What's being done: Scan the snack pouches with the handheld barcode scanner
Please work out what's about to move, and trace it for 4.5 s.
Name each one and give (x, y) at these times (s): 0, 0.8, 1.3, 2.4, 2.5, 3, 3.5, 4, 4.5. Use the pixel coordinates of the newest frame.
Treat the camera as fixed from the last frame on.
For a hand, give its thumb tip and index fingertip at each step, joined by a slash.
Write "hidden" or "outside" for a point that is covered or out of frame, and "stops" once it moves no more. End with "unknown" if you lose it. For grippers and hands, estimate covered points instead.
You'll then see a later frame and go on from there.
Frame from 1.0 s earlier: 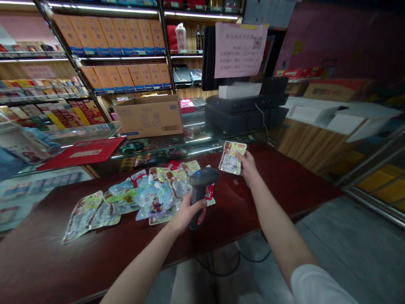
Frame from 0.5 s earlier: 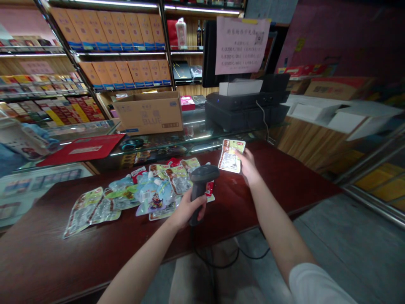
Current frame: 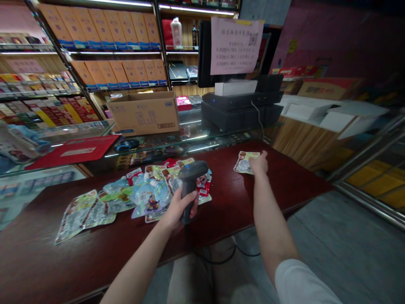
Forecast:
black handheld barcode scanner: (190, 180) (181, 174) (179, 175) (193, 180) (193, 180) (192, 179) (190, 178) (190, 177) (195, 181)
yellow and silver snack pouch: (247, 162) (275, 165) stops
light blue spouted pouch: (204, 179) (204, 179) (210, 167) (220, 162) (224, 160) (251, 164) (261, 166) stops
small red snack packet: (204, 189) (204, 189) (204, 189) (204, 189) (204, 189) (204, 189) (204, 189) (220, 169) (224, 160)
left hand: (199, 191)/(194, 197) (191, 185)/(186, 188) (190, 184)/(185, 186) (201, 191)/(196, 192) (201, 191)/(195, 193) (200, 191)/(195, 193) (198, 189)/(196, 187) (199, 189)/(195, 186) (203, 193)/(199, 190)
right hand: (250, 158)/(260, 152) (210, 166)/(214, 158) (213, 165)/(217, 157) (223, 153)/(226, 149) (227, 152)/(230, 147) (252, 157)/(258, 150) (232, 160)/(233, 155) (215, 169)/(219, 166) (224, 155)/(227, 151)

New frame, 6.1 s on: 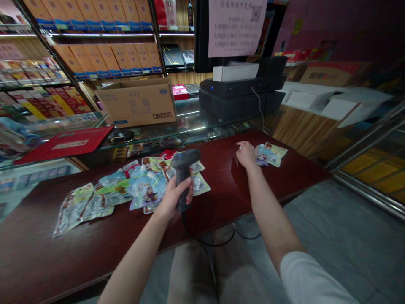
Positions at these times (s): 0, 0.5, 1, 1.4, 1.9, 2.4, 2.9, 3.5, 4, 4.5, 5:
black handheld barcode scanner: (184, 166) (182, 167) (187, 168) (190, 169) (192, 172) (188, 169) (156, 173) (163, 172) (184, 155) (186, 162) (194, 168)
yellow and silver snack pouch: (195, 164) (197, 162) (221, 142) (223, 143) (223, 144) (228, 143) (242, 150) (247, 154) stops
yellow and silver snack pouch: (201, 184) (201, 184) (201, 184) (201, 184) (201, 184) (201, 184) (201, 184) (201, 184) (209, 178) (225, 147) (224, 148)
left hand: (194, 178)/(190, 181) (194, 176)/(187, 181) (197, 179)/(190, 182) (199, 181)/(193, 182) (201, 183)/(197, 181) (197, 180)/(191, 184) (167, 183)/(164, 191) (172, 183)/(169, 189) (194, 164)/(188, 169) (194, 171)/(191, 179) (200, 178)/(200, 177)
right hand: (237, 152)/(234, 146) (200, 170)/(201, 161) (219, 152)/(222, 143) (222, 143)/(221, 140) (224, 140)/(219, 140) (228, 141)/(228, 140) (236, 144)/(248, 136) (199, 172)/(200, 163) (205, 171)/(208, 161) (230, 141)/(231, 140) (232, 139)/(232, 140)

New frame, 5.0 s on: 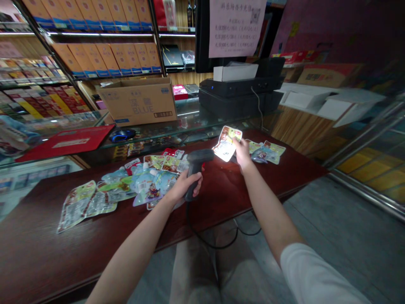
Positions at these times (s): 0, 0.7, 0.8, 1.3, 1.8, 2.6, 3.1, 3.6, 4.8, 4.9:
black handheld barcode scanner: (196, 165) (173, 155) (170, 152) (141, 154) (146, 158) (156, 159) (182, 160) (190, 165) (175, 158) (176, 158)
yellow and silver snack pouch: (227, 144) (234, 151) stops
small red snack packet: (196, 161) (196, 161) (196, 161) (196, 161) (197, 163) (204, 158) (219, 149) (218, 147) (243, 153) (243, 153)
yellow and silver snack pouch: (183, 169) (183, 169) (183, 169) (183, 169) (183, 169) (196, 171) (204, 178) stops
yellow and silver snack pouch: hidden hidden hidden (161, 162) (161, 162) (161, 162) (161, 162) hidden (192, 164) (193, 163)
left hand: (203, 174)/(202, 173) (181, 160)/(180, 168) (177, 159)/(175, 166) (148, 158)/(146, 155) (151, 163)/(149, 166) (162, 160)/(159, 161) (190, 167)/(187, 171) (197, 173)/(193, 176) (183, 163)/(180, 165) (184, 163)/(180, 165)
right hand: (232, 137)/(232, 138) (240, 145)/(251, 134) (228, 147)/(232, 137) (199, 163)/(198, 154) (195, 167)/(192, 160) (203, 166)/(207, 160) (218, 142)/(218, 144) (221, 138)/(219, 141) (194, 169)/(197, 159) (195, 169)/(199, 161)

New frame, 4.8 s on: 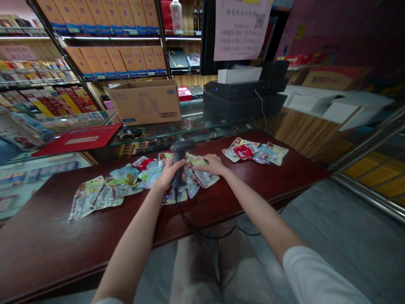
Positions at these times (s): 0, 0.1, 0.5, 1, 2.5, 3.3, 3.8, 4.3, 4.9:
black handheld barcode scanner: (180, 155) (181, 155) (188, 158) (200, 167) (184, 157) (185, 158) (193, 162) (194, 164) (177, 154)
yellow and silver snack pouch: (206, 176) (207, 175) (220, 150) (225, 151) (245, 154) (245, 154) (245, 154) (245, 154) hidden
yellow and silver snack pouch: (196, 161) (197, 161) (197, 158) (197, 158) (197, 158) (213, 145) (225, 144) (232, 149) (237, 153)
left hand: (187, 160)/(184, 163) (188, 161)/(184, 163) (195, 165)/(190, 167) (207, 174)/(203, 176) (191, 162)/(188, 165) (192, 162)/(190, 165) (198, 169)/(196, 172) (200, 170)/(196, 174) (184, 158)/(183, 164)
right hand: (197, 168)/(200, 159) (197, 168)/(202, 160) (221, 143)/(226, 141) (227, 141)/(229, 141) (213, 155)/(214, 150) (217, 151)/(219, 143) (227, 140)/(223, 140) unknown

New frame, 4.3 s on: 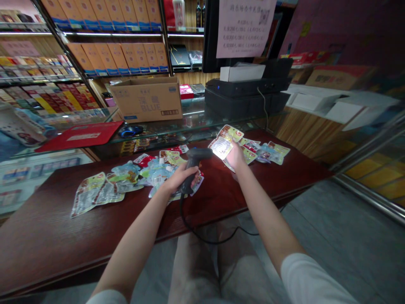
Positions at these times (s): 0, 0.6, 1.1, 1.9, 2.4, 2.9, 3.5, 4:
black handheld barcode scanner: (195, 161) (177, 152) (164, 148) (169, 149) (173, 149) (192, 157) (198, 162) (188, 156)
yellow and silver snack pouch: (232, 147) (237, 151) (244, 148) (244, 148) (244, 148) (244, 148) (244, 148) hidden
small red snack packet: (181, 150) (181, 150) (181, 150) (181, 150) (195, 142) (219, 144) (220, 144) (231, 148)
left hand: (200, 168)/(196, 172) (185, 155)/(183, 161) (172, 151)/(170, 154) (176, 151)/(175, 157) (180, 153)/(179, 158) (198, 164)/(196, 165) (204, 168)/(199, 172) (194, 160)/(193, 162)

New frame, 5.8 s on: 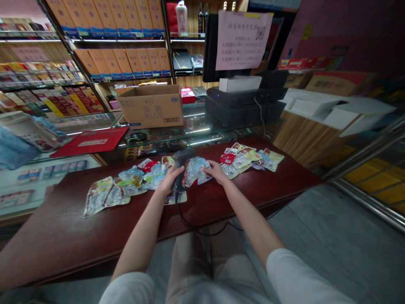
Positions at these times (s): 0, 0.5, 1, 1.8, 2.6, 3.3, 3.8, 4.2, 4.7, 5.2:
black handheld barcode scanner: (180, 163) (191, 175) (195, 178) (188, 173) (180, 170) (186, 171) (193, 176) (194, 176) (189, 172) (185, 170)
light blue spouted pouch: (197, 170) (216, 158) (217, 158) (234, 156) (238, 161) (238, 161) (238, 161) (238, 161) hidden hidden
yellow and silver snack pouch: hidden hidden hidden hidden (192, 172) (216, 152) (215, 151) (215, 151) (236, 153) (237, 154)
left hand: (186, 167)/(184, 172) (197, 181)/(195, 185) (199, 183)/(197, 188) (193, 179)/(192, 182) (185, 176)/(186, 177) (191, 179)/(190, 183) (197, 182)/(196, 190) (198, 182)/(197, 189) (194, 179)/(193, 185) (189, 179)/(188, 183)
right hand: (202, 170)/(203, 163) (222, 157)/(223, 155) (220, 156)/(221, 156) (241, 155)/(242, 147) (207, 166)/(208, 160) (218, 159)/(221, 154) unknown

